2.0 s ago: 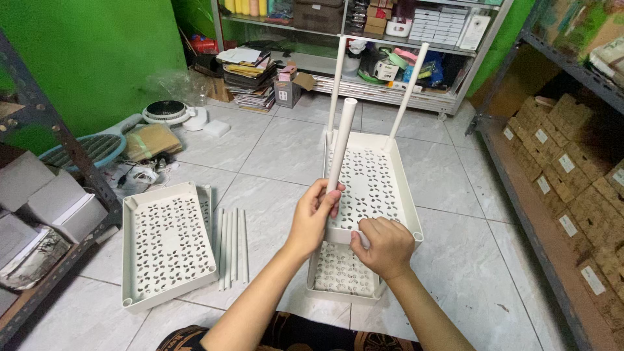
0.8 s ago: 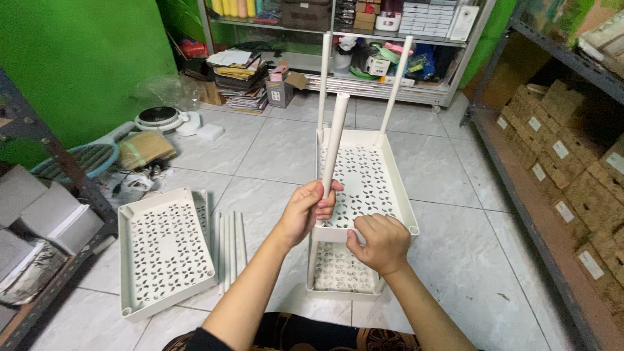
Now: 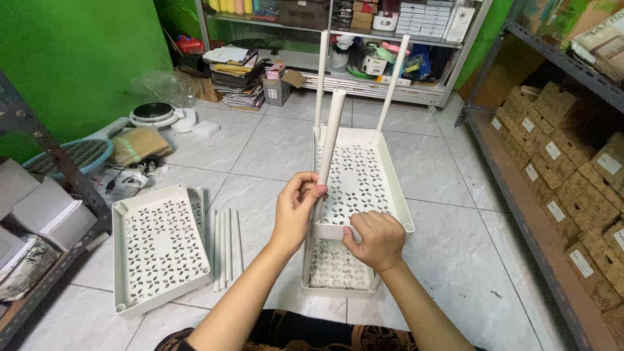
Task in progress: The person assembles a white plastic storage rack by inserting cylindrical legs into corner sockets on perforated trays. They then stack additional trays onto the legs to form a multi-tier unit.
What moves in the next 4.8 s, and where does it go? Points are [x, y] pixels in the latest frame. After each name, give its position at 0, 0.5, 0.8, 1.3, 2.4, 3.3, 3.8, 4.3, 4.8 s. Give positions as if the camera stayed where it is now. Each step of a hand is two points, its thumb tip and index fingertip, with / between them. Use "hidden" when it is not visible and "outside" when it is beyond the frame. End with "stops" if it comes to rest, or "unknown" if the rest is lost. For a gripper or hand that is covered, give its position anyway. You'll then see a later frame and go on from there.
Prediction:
white plastic pole: [328, 154] [327, 150] [327, 151] [273, 126] [232, 241] [237, 244] stops
white plastic pole: [321, 80] [321, 80] [321, 80] [321, 80] [321, 80] [321, 80] [331, 75] [290, 98] [281, 112]
white plastic pole: [393, 84] [393, 84] [393, 84] [393, 84] [393, 84] [393, 84] [402, 82] [354, 84] [326, 81]
left hand: [325, 187]/[323, 181] [321, 185]/[335, 182] [329, 194]/[323, 180] [285, 163]/[290, 145] [231, 255]/[229, 239] [260, 255]/[255, 237] [315, 196]/[317, 183] [323, 198]/[324, 191] [345, 204]/[335, 195]
right hand: [346, 226]/[355, 228] [347, 225]/[355, 226] [347, 226]/[356, 227] [348, 223]/[356, 225] [266, 270]/[268, 264] [254, 247]/[258, 229] [317, 206]/[324, 191] [369, 246]/[358, 227] [368, 216]/[372, 213]

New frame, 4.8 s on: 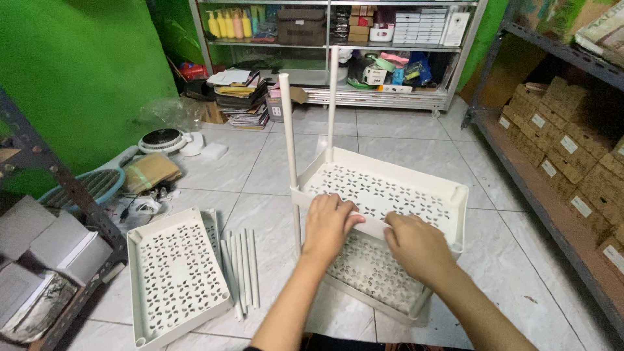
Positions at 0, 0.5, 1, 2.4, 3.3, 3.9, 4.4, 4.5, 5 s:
white plastic pole: [289, 132] [299, 150] [310, 171] [359, 194] [372, 193] stops
white plastic pole: [332, 98] [323, 104] [297, 114] [287, 137] [286, 132] stops
white two-tier perforated plastic rack: [378, 216] [387, 216] [375, 213] [370, 210] stops
left hand: [364, 220]/[352, 211] [341, 224]/[338, 215] [341, 252]/[352, 225] [335, 221]/[327, 232] stops
right hand: [389, 231]/[391, 227] [373, 221]/[384, 224] [365, 231]/[398, 222] [366, 220]/[371, 231] [385, 171]/[369, 210] [378, 185]/[355, 209] [381, 179]/[363, 216] [378, 193]/[353, 222] [368, 185]/[366, 230]

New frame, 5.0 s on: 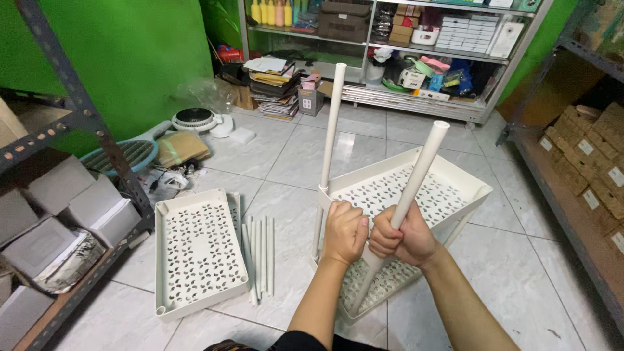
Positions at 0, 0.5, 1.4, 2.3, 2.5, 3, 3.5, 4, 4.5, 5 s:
white plastic pole: [409, 194] [416, 192] [410, 188] [409, 187] [401, 163] [328, 196] [288, 256] [275, 254] stops
white plastic pole: [332, 127] [332, 127] [332, 127] [332, 127] [332, 127] [332, 127] [332, 127] [332, 127] [332, 127] [344, 142]
white two-tier perforated plastic rack: [398, 213] [399, 214] [396, 212] [397, 213] [397, 211] [395, 220] [395, 220] [395, 220] [395, 220] [402, 225]
left hand: [367, 219]/[360, 228] [367, 219]/[362, 228] [366, 219]/[360, 229] [368, 219]/[362, 229] [368, 219]/[363, 228] [294, 218]/[292, 211] [279, 267]/[278, 258] [276, 264]/[275, 254] [281, 259]/[285, 249] [306, 221]/[307, 208]
right hand: [411, 189]/[403, 235] [419, 184]/[408, 191] [394, 212]/[404, 204] [386, 231]/[391, 220] [397, 207]/[385, 195] [329, 229]/[325, 224] [286, 268]/[288, 267] [286, 271]/[286, 263] [317, 191]/[328, 172] [339, 171]/[326, 172]

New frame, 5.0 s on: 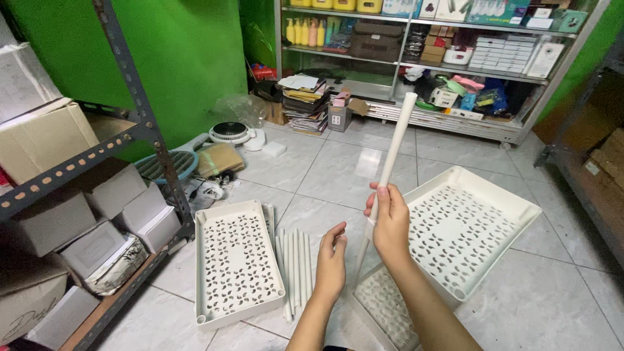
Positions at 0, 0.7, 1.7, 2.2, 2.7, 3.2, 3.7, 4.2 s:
white plastic pole: [391, 159] [448, 210] [496, 209] [488, 211] [494, 206] [494, 208] [488, 206] [487, 206]
white two-tier perforated plastic rack: [444, 246] [420, 232] [411, 223] [408, 220] stops
left hand: [345, 238]/[345, 224] [408, 227]/[408, 211] [435, 235]/[428, 241] [416, 226]/[412, 230] stops
right hand: [384, 188]/[370, 188] [451, 235]/[418, 249] [492, 228]/[454, 247] [504, 201]/[471, 220] [509, 186]/[488, 222] [512, 190]/[477, 206] [507, 177]/[489, 215] [497, 202]/[470, 212]

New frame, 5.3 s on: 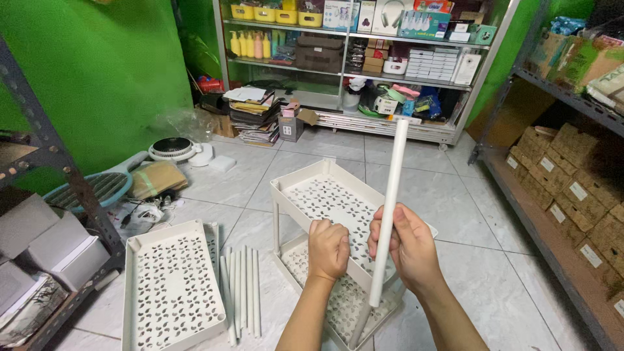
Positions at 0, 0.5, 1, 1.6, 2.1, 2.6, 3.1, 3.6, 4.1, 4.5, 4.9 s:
white plastic pole: [388, 214] [321, 222] [269, 288] [266, 296] hidden hidden hidden hidden hidden hidden hidden
white two-tier perforated plastic rack: [343, 228] [348, 235] [348, 235] [348, 235] [348, 235] [348, 235] [348, 230] [351, 230] [381, 231] [389, 229] [386, 230]
left hand: [349, 237]/[347, 241] [282, 249]/[282, 240] [253, 297]/[251, 285] [256, 297]/[253, 284] [260, 287]/[260, 266] [329, 268]/[335, 244] [378, 280]/[372, 269] [377, 288]/[369, 269] [389, 236]/[382, 221] [386, 228]/[381, 214] [385, 228]/[380, 215]
right hand: [402, 208]/[377, 218] [322, 232]/[315, 226] [267, 290]/[270, 284] [269, 298]/[271, 288] [268, 266]/[272, 251] [354, 248]/[357, 226] [391, 266]/[382, 265] [379, 282]/[404, 265] [387, 251]/[372, 253] [384, 240]/[370, 244] [384, 239]/[371, 250]

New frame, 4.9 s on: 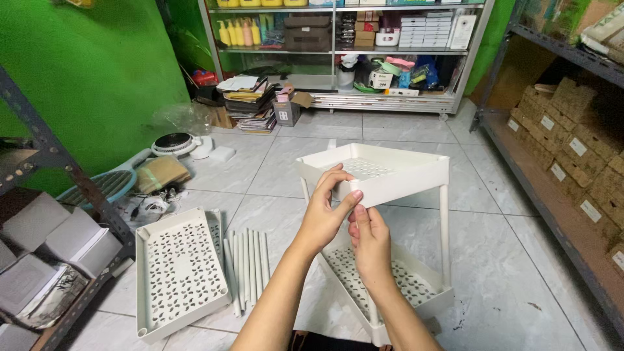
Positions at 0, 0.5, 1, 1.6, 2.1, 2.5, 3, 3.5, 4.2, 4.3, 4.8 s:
white two-tier perforated plastic rack: [372, 201] [364, 197] [356, 204] [357, 203] [363, 204] [349, 203] [341, 205] [348, 205] [347, 205] [346, 205] [358, 205]
left hand: [358, 196]/[353, 184] [351, 201]/[343, 194] [330, 227]/[325, 222] [332, 236]/[339, 230] [381, 252]/[392, 224] [371, 238]/[371, 227] [383, 242]/[376, 227] [390, 238]/[382, 224] [379, 254]/[367, 238] [382, 255]/[367, 235] [348, 247]/[336, 238]
right hand: [361, 208]/[350, 219] [352, 217]/[339, 233] [336, 242]/[319, 244] [392, 251]/[384, 251] [409, 246]/[432, 237] [394, 244]/[392, 238] [378, 251]/[373, 250] [383, 245]/[382, 253] [393, 242]/[390, 234] [400, 232]/[403, 214] [366, 237]/[367, 227]

